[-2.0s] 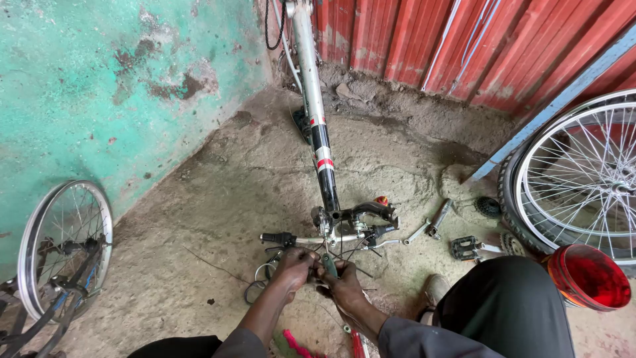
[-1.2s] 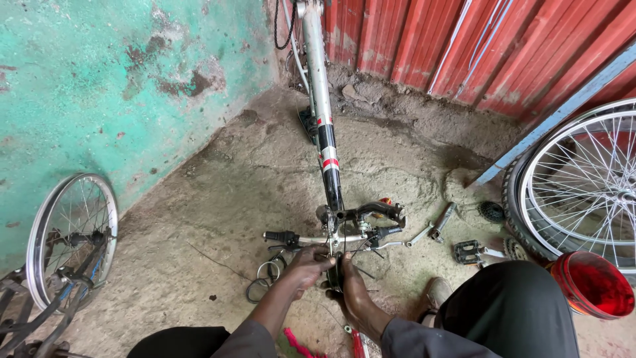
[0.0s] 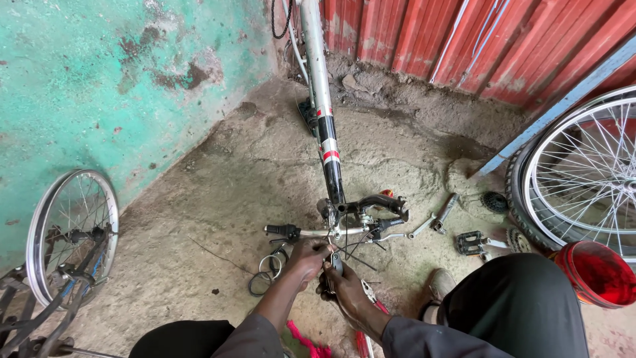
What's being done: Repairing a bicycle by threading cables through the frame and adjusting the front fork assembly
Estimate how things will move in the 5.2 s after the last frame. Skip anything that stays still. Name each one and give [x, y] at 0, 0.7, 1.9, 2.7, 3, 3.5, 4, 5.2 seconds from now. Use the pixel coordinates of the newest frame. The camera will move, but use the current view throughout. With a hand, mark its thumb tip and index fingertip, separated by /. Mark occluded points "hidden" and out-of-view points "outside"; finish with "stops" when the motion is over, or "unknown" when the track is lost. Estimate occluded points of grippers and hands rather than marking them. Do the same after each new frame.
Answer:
left hand: [334, 251]/[329, 248] [328, 242]/[332, 242] [331, 243]/[325, 244] [337, 262]/[328, 249] [347, 247]/[330, 253] [332, 256]/[330, 238] [344, 250]/[333, 248] [346, 243]/[325, 258]
right hand: [327, 268]/[322, 269] [325, 265]/[321, 259] [333, 262]/[329, 256] [356, 250]/[333, 256] [334, 266]/[333, 258] [351, 253]/[328, 252] [331, 264]/[338, 256] [326, 271]/[339, 258]

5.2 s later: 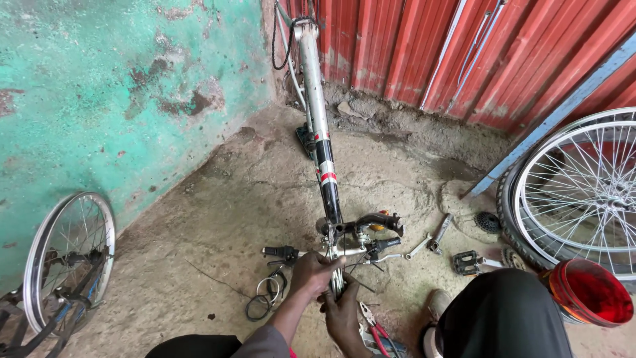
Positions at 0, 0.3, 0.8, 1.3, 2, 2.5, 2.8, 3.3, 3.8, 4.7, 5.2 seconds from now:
left hand: [346, 262]/[325, 277] [327, 258]/[326, 260] [348, 281]/[326, 261] [329, 262]/[328, 261] [345, 253]/[328, 262] [338, 280]/[339, 262] [335, 267]/[330, 262] [336, 263]/[334, 269] [344, 277]/[319, 250] [338, 275]/[329, 257] [325, 241]/[317, 269]
right hand: [326, 291]/[339, 277] [343, 277]/[324, 276] [353, 282]/[338, 282] [348, 277]/[326, 281] [331, 285]/[332, 284] [359, 274]/[339, 286] [355, 278]/[336, 280] [355, 271]/[330, 274] [351, 274]/[331, 278] [359, 274]/[333, 277] [333, 283]/[331, 277]

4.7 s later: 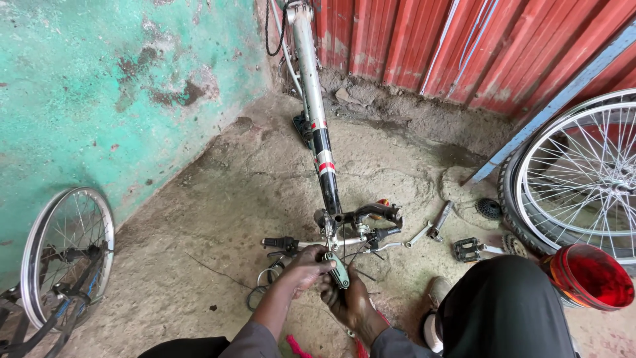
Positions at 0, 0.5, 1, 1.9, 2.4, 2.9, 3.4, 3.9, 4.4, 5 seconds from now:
green folding hex key multi-tool: [337, 271] [334, 270] [336, 271] [337, 271] [333, 268] [330, 267] [327, 280] [326, 279] [356, 288] [403, 242]
left hand: [333, 264]/[324, 247] [320, 231]/[312, 259] [334, 265]/[330, 250] [332, 259]/[334, 249] [330, 256]/[320, 249] [333, 246]/[324, 240] [329, 240]/[324, 231] [332, 244]/[315, 223] [333, 240]/[327, 240] [338, 233]/[333, 240]
right hand: [354, 263]/[328, 267] [328, 272]/[327, 267] [349, 263]/[325, 275] [354, 258]/[328, 273] [330, 265]/[335, 262] [319, 261]/[326, 248] [326, 255]/[320, 260] [326, 261]/[319, 258] [364, 268]/[357, 271] [403, 219]/[401, 220]

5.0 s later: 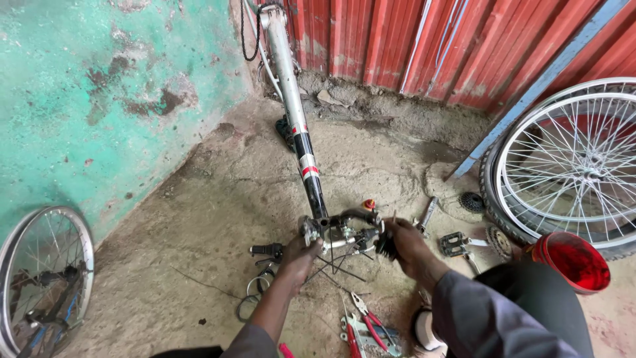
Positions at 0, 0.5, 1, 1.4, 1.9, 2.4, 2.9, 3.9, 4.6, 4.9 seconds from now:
green folding hex key multi-tool: [387, 245] [370, 256] [362, 260] [361, 258] [359, 258] [361, 265] [360, 270] [359, 273] [356, 282] [351, 285]
left hand: [323, 238]/[318, 246] [318, 255]/[309, 253] [309, 244]/[316, 248] [320, 254]/[314, 246] [321, 256]/[321, 253] [343, 257]/[341, 255] [360, 265]/[359, 259] [351, 249]/[359, 248] [362, 277]/[348, 259] [364, 256]/[341, 257]
right hand: [385, 222]/[384, 223] [365, 240]/[376, 230] [364, 241]/[353, 241] [361, 236]/[352, 239] [359, 235]/[349, 235] [357, 243]/[352, 251] [356, 266]/[354, 266] [353, 281]/[361, 269] [377, 257]/[344, 264] [354, 281]/[357, 274]

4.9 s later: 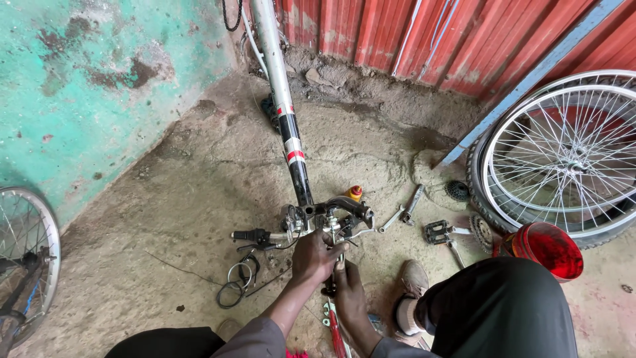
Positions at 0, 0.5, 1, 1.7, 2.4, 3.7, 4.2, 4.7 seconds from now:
green folding hex key multi-tool: [335, 273] [339, 268] [341, 269] [336, 263] [337, 273] [383, 256] [378, 255] [369, 256]
left hand: [349, 245]/[325, 245] [331, 250]/[329, 246] [346, 268]/[326, 244] [324, 242]/[323, 235] [344, 247]/[332, 241] [339, 229]/[336, 235] [339, 234]/[335, 235] [335, 231]/[340, 234]
right hand: [338, 270]/[341, 263] [345, 259]/[339, 258] [367, 257]/[339, 261] [342, 259]/[341, 252] [350, 258]/[347, 259] [379, 243]/[364, 252] [371, 245]/[359, 254] [365, 242]/[353, 255]

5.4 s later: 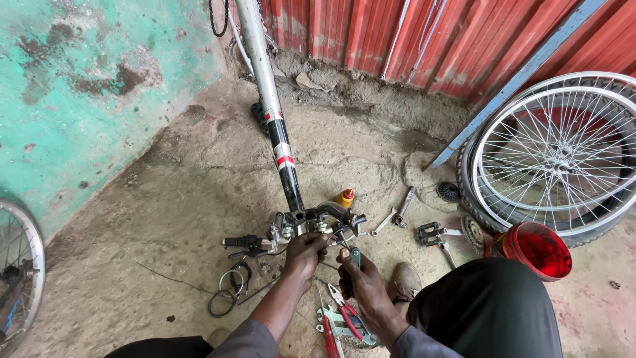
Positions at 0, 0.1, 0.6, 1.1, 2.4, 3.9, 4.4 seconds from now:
right hand: [344, 256]/[335, 264] [344, 259]/[335, 264] [342, 257]/[334, 267] [341, 257]/[336, 263] [342, 256]/[341, 271] [341, 257]/[352, 258] [344, 254]/[341, 262]

